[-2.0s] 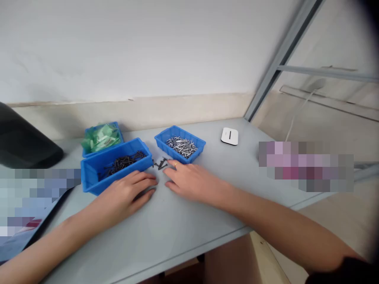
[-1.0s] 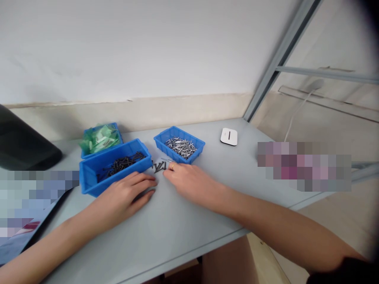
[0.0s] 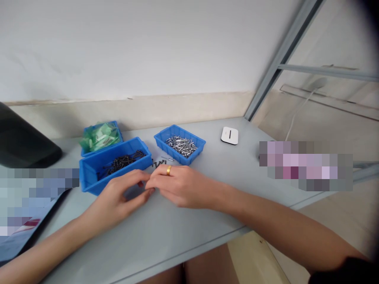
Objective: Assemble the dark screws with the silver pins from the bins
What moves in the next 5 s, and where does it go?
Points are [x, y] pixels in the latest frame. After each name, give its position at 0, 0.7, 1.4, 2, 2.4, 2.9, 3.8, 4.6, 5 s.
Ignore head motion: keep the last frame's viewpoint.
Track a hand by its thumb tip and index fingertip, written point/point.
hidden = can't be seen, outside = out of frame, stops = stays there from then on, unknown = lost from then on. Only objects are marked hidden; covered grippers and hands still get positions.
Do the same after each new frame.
silver pin: hidden [141, 181] [145, 178] [150, 175] [153, 172] [153, 171] hidden hidden hidden
left hand: [150, 188]/[154, 188] [148, 181]/[150, 182] [149, 180]/[148, 182] [154, 187]/[154, 192] [149, 179]/[148, 183] [143, 178]/[145, 182] [150, 185]/[153, 182] [153, 188]/[155, 185] [153, 188]/[155, 187]
right hand: [160, 184]/[146, 189] [164, 176]/[150, 180] [157, 182]/[151, 181] [157, 181]/[155, 181] [161, 171]/[162, 173] [163, 167]/[163, 169] [178, 150]/[180, 148] [177, 175]/[173, 178] [186, 181]/[178, 183]

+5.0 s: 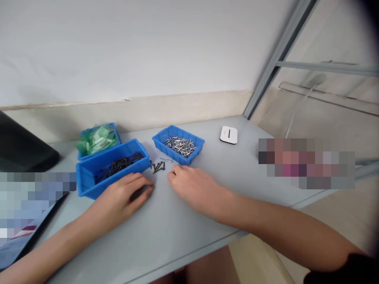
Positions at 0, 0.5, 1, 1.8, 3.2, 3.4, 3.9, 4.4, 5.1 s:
black screw: hidden hidden hidden [150, 176] hidden hidden [143, 178] [154, 187] hidden
left hand: [151, 190]/[153, 190] [149, 190]/[152, 190] [153, 192]/[152, 194] [147, 184]/[142, 182] [151, 193]/[154, 196] [152, 197]/[154, 200] [150, 184]/[146, 194] [151, 193]/[152, 196] [132, 178]/[132, 174]
right hand: [185, 182]/[176, 185] [177, 181]/[169, 186] [155, 187]/[148, 189] [160, 175]/[155, 178] [159, 187]/[153, 191] [159, 191]/[156, 194] [156, 186]/[154, 184] [158, 182]/[158, 183] [158, 177]/[151, 171]

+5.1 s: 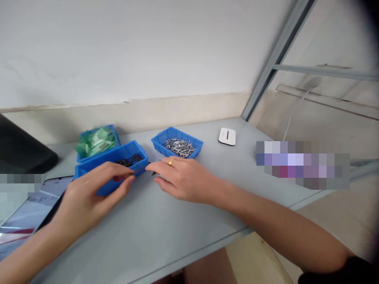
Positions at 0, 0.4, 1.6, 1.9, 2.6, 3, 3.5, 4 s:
black screw: hidden hidden [151, 185] [148, 185] [142, 185] [147, 186] [152, 187] [150, 182]
left hand: [132, 180]/[132, 177] [107, 159]/[103, 159] [148, 195]/[154, 183] [149, 194]/[152, 195] [148, 192]/[147, 196] [153, 196]/[158, 195] [151, 191]/[149, 197] [146, 187]/[146, 187]
right hand: [158, 179]/[151, 174] [157, 188]/[157, 180] [162, 187]/[159, 193] [158, 188]/[151, 192] [151, 188]/[153, 189] [154, 189]/[147, 186] [161, 182]/[161, 184] [159, 179]/[160, 181]

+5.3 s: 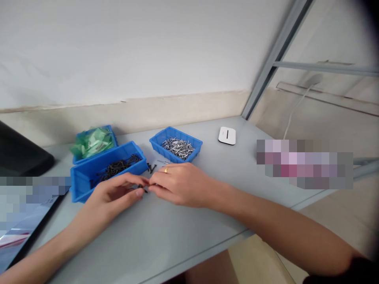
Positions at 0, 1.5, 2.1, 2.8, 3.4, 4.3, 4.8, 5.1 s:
black screw: [145, 190] [141, 176] [146, 183] [146, 182] [147, 182] hidden hidden hidden
left hand: [143, 189]/[145, 189] [141, 183]/[141, 191] [142, 188]/[144, 187] [141, 188]/[143, 184] [140, 189]/[144, 184] [104, 162]/[100, 159] [141, 199]/[149, 193] [143, 196]/[150, 191]
right hand: [150, 189]/[154, 188] [152, 189]/[146, 185] [153, 185]/[155, 184] [154, 182]/[157, 184] [154, 182]/[157, 183] [172, 183]/[166, 187] [165, 186]/[162, 191] [164, 185]/[161, 189]

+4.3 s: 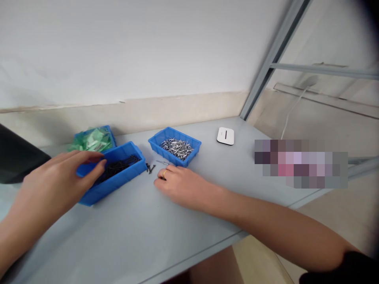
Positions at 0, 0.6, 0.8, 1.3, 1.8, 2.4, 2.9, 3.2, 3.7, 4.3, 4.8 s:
black screw: hidden hidden hidden hidden hidden [146, 181] [146, 189] [139, 186] hidden hidden hidden
left hand: [102, 162]/[98, 159] [138, 198]/[147, 193] [141, 196]/[148, 190] [144, 193]/[139, 201] [144, 192]/[141, 195] [141, 187]/[142, 184] [144, 189]/[145, 189] [140, 188]/[141, 187] [144, 196]/[146, 198] [144, 196]/[143, 201] [139, 185]/[140, 191]
right hand: [170, 183]/[164, 187] [163, 186]/[160, 191] [162, 185]/[159, 189] [156, 188]/[142, 193] [153, 186]/[144, 188] [154, 180]/[157, 184] [151, 192]/[157, 193] [149, 193]/[157, 192] [150, 193]/[140, 188] [146, 193]/[140, 190] [147, 189]/[144, 186]

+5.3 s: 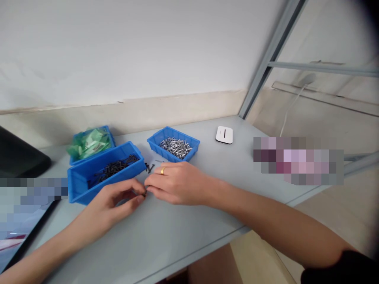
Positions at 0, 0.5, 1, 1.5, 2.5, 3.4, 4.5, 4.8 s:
black screw: [144, 194] [143, 190] [142, 191] [145, 192] [149, 196] [142, 184] hidden hidden
left hand: [144, 197]/[145, 201] [142, 188]/[141, 185] [143, 195]/[144, 197] [147, 201]/[142, 207] [147, 198]/[150, 200] [141, 186]/[143, 186] [146, 200]/[153, 198] [147, 200]/[153, 195]
right hand: [149, 189]/[153, 188] [148, 194]/[153, 191] [149, 190]/[139, 186] [148, 198]/[143, 196] [150, 190]/[151, 189] [151, 194]/[148, 192] [152, 181]/[151, 181] [153, 165]/[152, 163]

